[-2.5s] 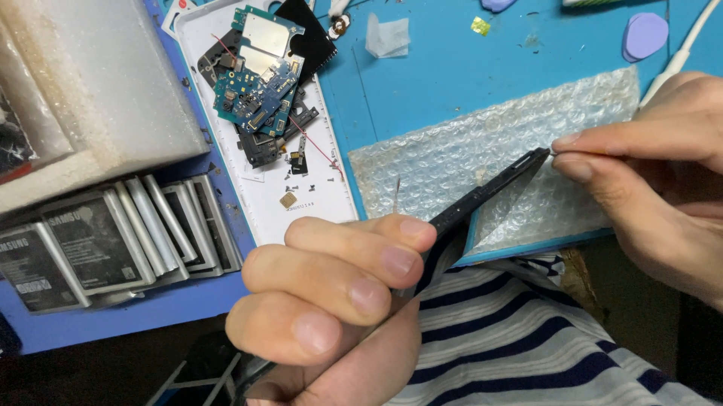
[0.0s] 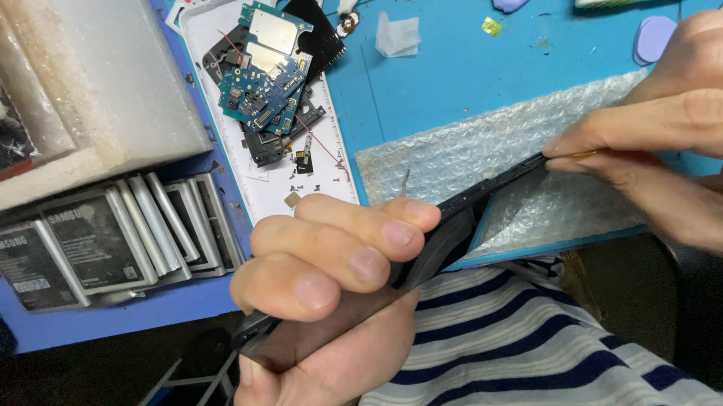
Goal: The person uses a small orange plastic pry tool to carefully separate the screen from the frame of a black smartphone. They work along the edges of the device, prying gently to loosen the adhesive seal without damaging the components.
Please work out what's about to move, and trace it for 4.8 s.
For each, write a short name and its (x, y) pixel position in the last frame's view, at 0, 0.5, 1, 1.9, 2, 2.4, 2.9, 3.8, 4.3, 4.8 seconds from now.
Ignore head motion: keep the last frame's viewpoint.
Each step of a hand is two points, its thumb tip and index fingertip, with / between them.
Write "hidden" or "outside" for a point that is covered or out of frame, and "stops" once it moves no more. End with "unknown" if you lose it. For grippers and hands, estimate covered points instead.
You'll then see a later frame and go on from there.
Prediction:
black smartphone: (435, 242) (497, 239) (485, 195) (636, 174) (643, 177) (635, 187) (602, 206) (589, 203) (588, 207) (593, 209)
small thin orange pry tool: hidden (686, 160) (689, 152) (688, 160) (687, 161) (687, 165) (715, 107) (626, 110) (617, 135) (628, 146)
left hand: (246, 366)/(325, 301) (286, 372)/(404, 322) (347, 227)/(338, 142) (630, 220)/(585, 151) (627, 217)/(590, 148) (631, 252)/(585, 156) (577, 270)/(561, 152) (535, 186)/(558, 161) (545, 188)/(561, 163) (549, 211)/(562, 199)

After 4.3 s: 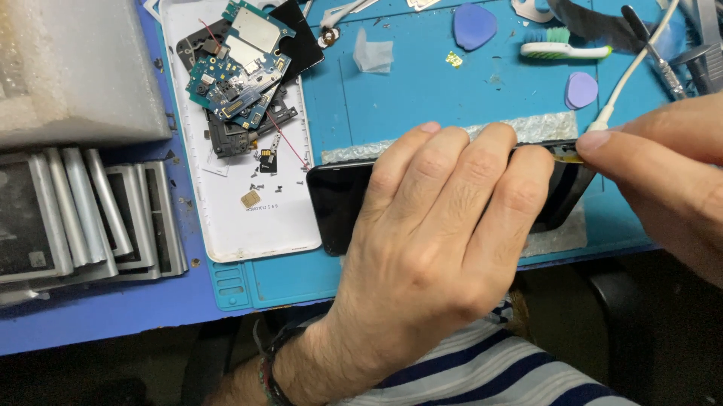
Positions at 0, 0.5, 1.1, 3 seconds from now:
black smartphone: (559, 189) (565, 189) (544, 189) (535, 205)
small thin orange pry tool: (568, 157) (577, 168) (579, 164) (577, 183)
left hand: (523, 168)/(533, 154) (528, 186)/(534, 186) (507, 214)/(492, 254) (484, 204)/(499, 211)
right hand: (607, 167)/(591, 136) (620, 160)/(587, 142) (633, 146)/(586, 126) (610, 180)/(586, 150)

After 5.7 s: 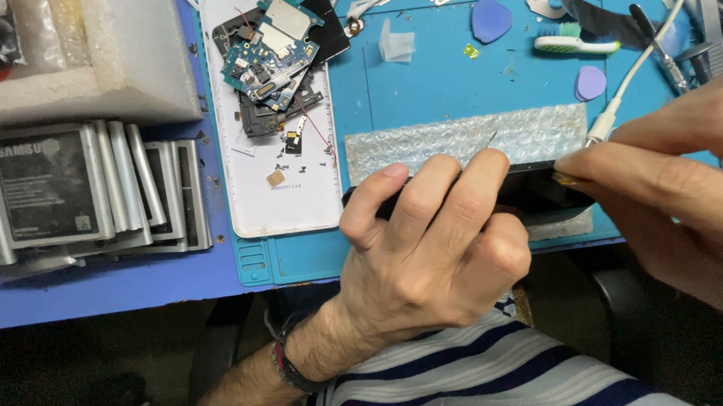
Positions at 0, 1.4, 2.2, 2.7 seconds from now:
black smartphone: (529, 192) (493, 199) stops
small thin orange pry tool: (566, 179) (577, 168) (579, 175) (577, 178)
left hand: (480, 222)/(492, 235) (493, 233)/(448, 156) (493, 231)/(452, 154) (492, 226)/(453, 152)
right hand: (608, 157)/(571, 120) (595, 176)/(579, 138) (598, 181)/(574, 146) (600, 185)/(577, 150)

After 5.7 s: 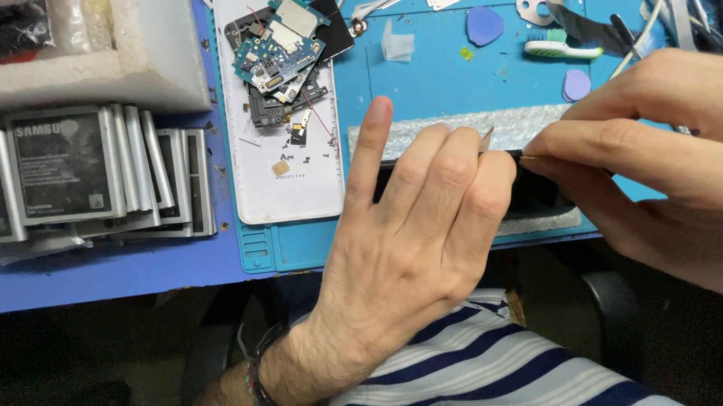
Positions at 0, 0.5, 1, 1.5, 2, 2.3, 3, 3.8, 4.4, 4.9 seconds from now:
black smartphone: (529, 192) (529, 187) (541, 177) (540, 178) (538, 177) (534, 178) (525, 185) (533, 181) (530, 186) (546, 189)
small thin orange pry tool: (529, 158) (609, 173) (666, 183) (592, 190) (580, 168) (560, 151) (531, 161) (621, 154) (657, 157) (605, 180)
left hand: (477, 172)/(496, 158) (468, 176)/(502, 154) (467, 169)/(506, 175) (469, 169)/(504, 166) (480, 169)/(505, 160) (499, 180)/(494, 143) (515, 177)/(492, 146) (527, 220)/(492, 155) (506, 178)/(493, 160) (483, 171)/(506, 169)

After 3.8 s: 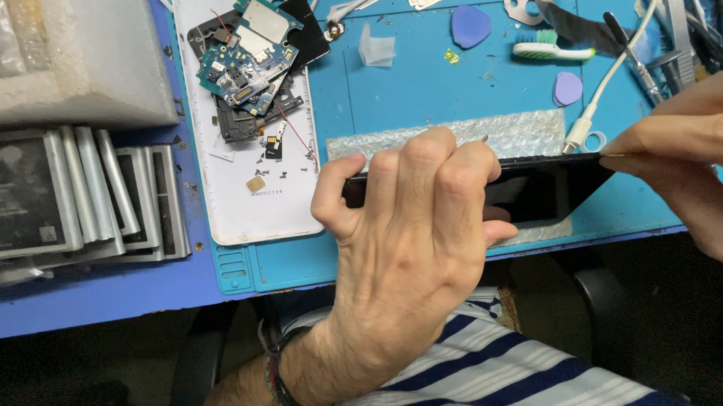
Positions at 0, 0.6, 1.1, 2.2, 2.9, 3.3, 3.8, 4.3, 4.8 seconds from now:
black smartphone: (522, 188) (519, 195) (535, 200) (529, 198) (528, 197) (535, 198) (566, 199) (378, 199) (382, 200)
small thin orange pry tool: (613, 156) (649, 153) (596, 182) (613, 175) (601, 179) (654, 177) (628, 181) (618, 157) (623, 157)
left hand: (517, 226)/(478, 164) (495, 184)/(479, 170) (470, 178)/(492, 179) (452, 165)/(494, 169) (453, 169)/(493, 175) (463, 181)/(492, 185) (514, 185)/(528, 180) (577, 228)/(590, 147) (579, 233)/(590, 148)
right hand: (622, 153)/(600, 140) (637, 148)/(631, 162) (613, 192)/(596, 170) (623, 179)/(607, 161) (617, 183)/(604, 164) (639, 175)/(638, 181) (637, 186)/(616, 161) (613, 144)/(609, 141) (620, 151)/(613, 146)

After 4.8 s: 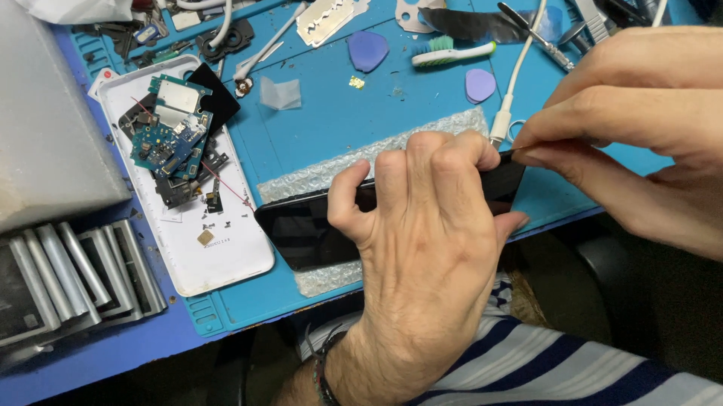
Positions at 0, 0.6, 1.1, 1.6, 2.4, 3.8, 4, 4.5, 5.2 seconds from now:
small thin orange pry tool: (525, 150) (590, 160) (583, 162) (570, 160) (556, 159) (593, 158) (585, 158) (565, 153) (593, 151)
left hand: (517, 224)/(479, 152) (507, 200)/(478, 163) (447, 155)/(470, 162) (440, 169)/(470, 161) (447, 159)/(470, 165) (433, 173)/(467, 167) (435, 172)/(467, 166) (441, 166)/(467, 166) (437, 167)/(469, 166)
right hand: (520, 145)/(515, 140) (618, 158)/(567, 143) (576, 161)/(559, 153) (566, 166)/(560, 151) (554, 164)/(544, 150) (593, 157)/(580, 150) (584, 162)/(574, 151) (557, 152)/(545, 154) (591, 156)/(573, 151)

